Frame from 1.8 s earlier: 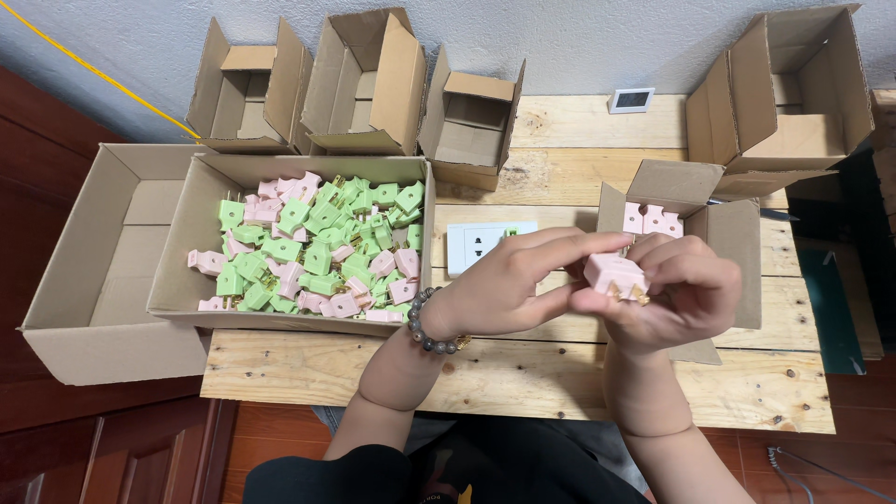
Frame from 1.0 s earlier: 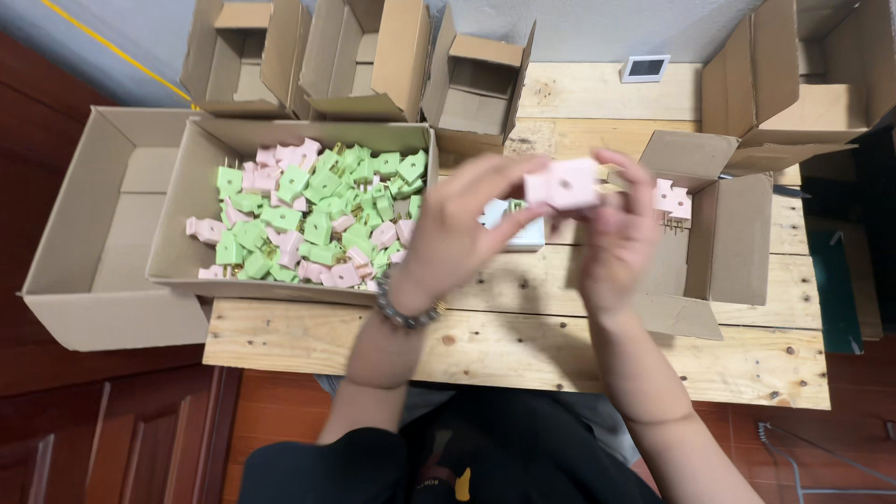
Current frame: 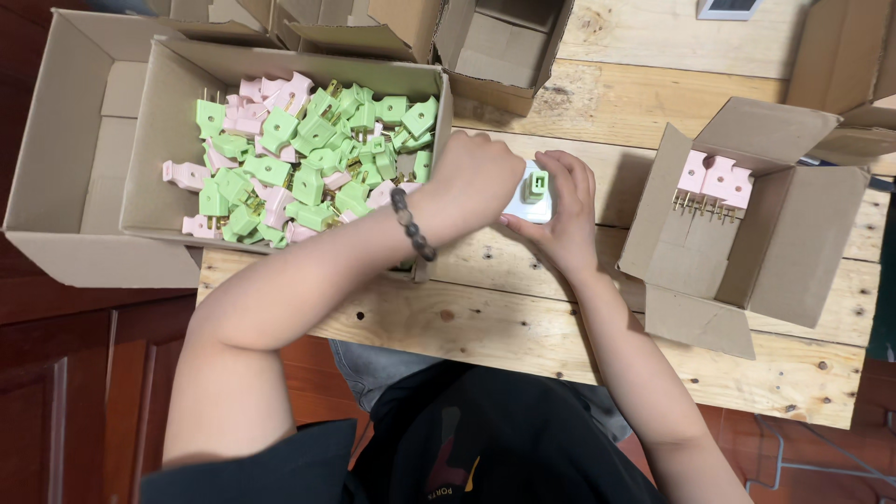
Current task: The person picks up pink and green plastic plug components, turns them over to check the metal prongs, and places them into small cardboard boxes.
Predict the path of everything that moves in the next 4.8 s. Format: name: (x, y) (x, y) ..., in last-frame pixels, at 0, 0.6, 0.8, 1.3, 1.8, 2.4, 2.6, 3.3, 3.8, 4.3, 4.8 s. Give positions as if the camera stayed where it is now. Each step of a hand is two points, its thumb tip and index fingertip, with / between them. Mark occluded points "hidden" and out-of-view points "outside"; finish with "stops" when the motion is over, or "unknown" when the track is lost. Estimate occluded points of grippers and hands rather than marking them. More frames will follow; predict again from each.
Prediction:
pink plastic plug: hidden hidden (501, 153) hidden hidden (499, 214) (500, 294) (800, 224) (758, 197) (753, 203) (744, 231)
left hand: (499, 182)/(499, 187) (496, 193)/(499, 179) (489, 158)/(515, 132) (487, 192)/(498, 182) (493, 195)/(507, 168) (508, 213)/(490, 195) (518, 302)/(505, 261) (548, 349)/(536, 336) (544, 332)/(537, 330) (541, 330)/(533, 329) (507, 416)/(499, 395)
right hand: (496, 220)/(537, 156) (493, 220)/(530, 162) (497, 218)/(526, 168) (496, 222)/(531, 164) (496, 223)/(530, 165) (497, 229)/(553, 163) (511, 262)/(556, 200) (782, 233)/(813, 237) (735, 218)/(759, 203) (741, 200)/(763, 188) (478, 286)/(478, 277)

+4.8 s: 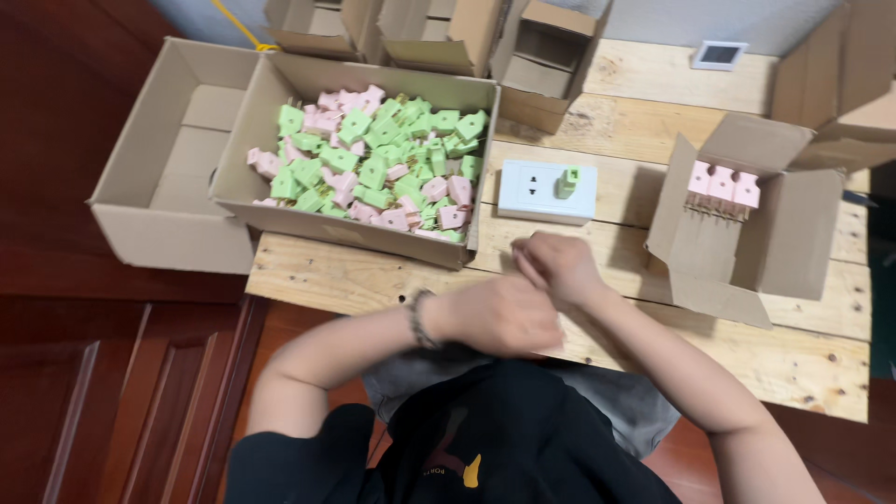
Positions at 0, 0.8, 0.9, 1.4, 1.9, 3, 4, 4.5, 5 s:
pink plastic plug: hidden hidden hidden (608, 154) (682, 192) (678, 197) (684, 193) (663, 193) (667, 187)
left hand: (560, 341)/(549, 330) (372, 110)/(369, 96) (343, 122)/(353, 115) (577, 168)/(603, 129) (671, 246)/(684, 192) (645, 208)/(653, 158) (654, 209)/(666, 138) (642, 184)/(670, 128) (646, 200)/(659, 130)
right hand: (520, 257)/(520, 251) (509, 266)/(504, 267) (508, 268)/(503, 268) (593, 242)/(627, 188) (666, 185)/(671, 151) (679, 221)/(714, 183) (681, 235)/(710, 181) (655, 239)/(694, 197) (666, 229)/(701, 171)

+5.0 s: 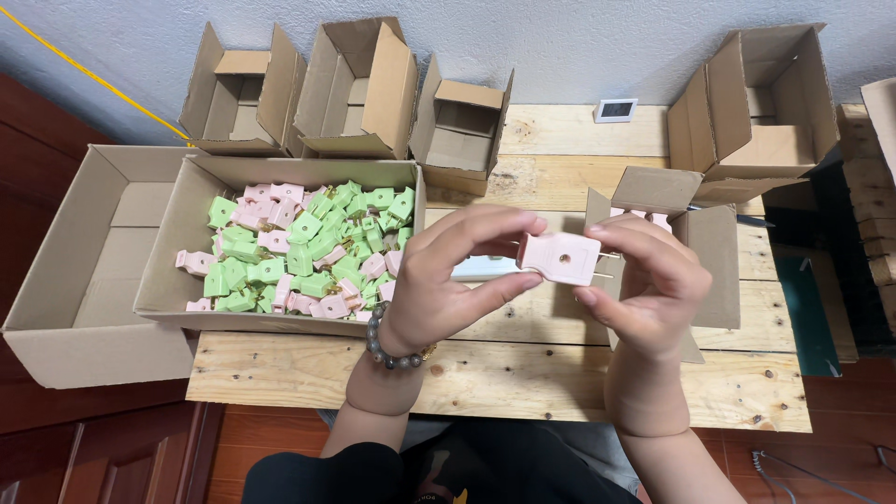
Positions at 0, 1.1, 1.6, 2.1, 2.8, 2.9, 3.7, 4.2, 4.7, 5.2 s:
pink plastic plug: (561, 258) (558, 259) (556, 260) (564, 263) (542, 270) (557, 262) (561, 266) (570, 269) (561, 275) (574, 268)
left hand: (540, 278)/(534, 216) (543, 286)/(532, 226) (543, 273)/(545, 221) (548, 283)/(544, 225) (556, 299)/(546, 245) (551, 290)/(541, 236) (537, 266)/(548, 260) (548, 276)/(548, 254) (570, 298)/(568, 263) (556, 281)/(553, 239)
right hand: (573, 291)/(595, 233) (590, 278)/(596, 237) (579, 290)/(596, 253) (586, 292)/(602, 249) (535, 273)/(551, 231) (565, 268)/(582, 230) (572, 279)/(595, 257) (583, 277)/(600, 253) (562, 279)/(538, 233) (588, 282)/(617, 245)

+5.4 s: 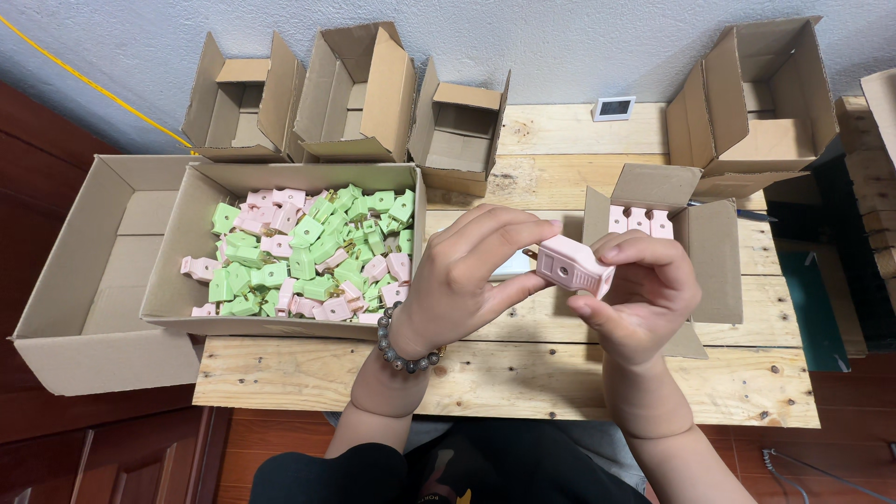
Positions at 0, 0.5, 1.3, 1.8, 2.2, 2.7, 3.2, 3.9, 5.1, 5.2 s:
pink plastic plug: (573, 267) (573, 268) (495, 230) (460, 232) (463, 235) (467, 238) (454, 207) (459, 233) (475, 226) (485, 255)
left hand: (556, 270)/(562, 228) (568, 301)/(558, 233) (506, 269)/(488, 185) (457, 246)/(448, 232) (468, 224)/(466, 220) (469, 245)/(465, 226) (455, 223)/(463, 204) (453, 238)/(461, 229) (481, 248)/(476, 217) (491, 282)/(492, 240)
right hand: (572, 297)/(618, 259) (589, 295)/(593, 245) (498, 266)/(541, 219) (481, 273)/(514, 203) (484, 270)/(513, 203) (485, 264)/(505, 211) (484, 266)/(503, 213) (484, 263)/(503, 211) (484, 267)/(524, 206) (493, 283)/(524, 226)

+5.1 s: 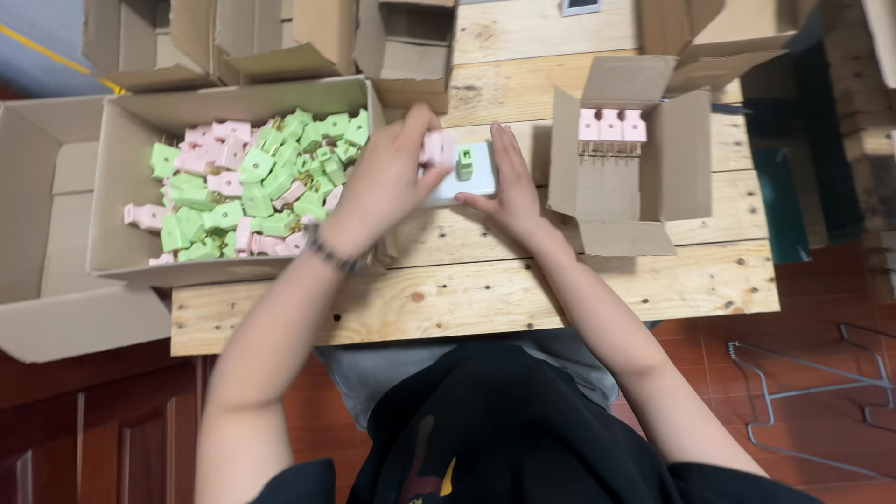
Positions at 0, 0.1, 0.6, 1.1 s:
pink plastic plug: (437, 148) (449, 179) (577, 222) (588, 203)
left hand: (446, 172)/(437, 138) (459, 206)/(456, 162) (528, 266)/(538, 230) (532, 275)/(540, 268)
right hand: (455, 197)/(492, 127) (465, 212)/(492, 148) (591, 235)/(597, 203) (594, 200)/(587, 179)

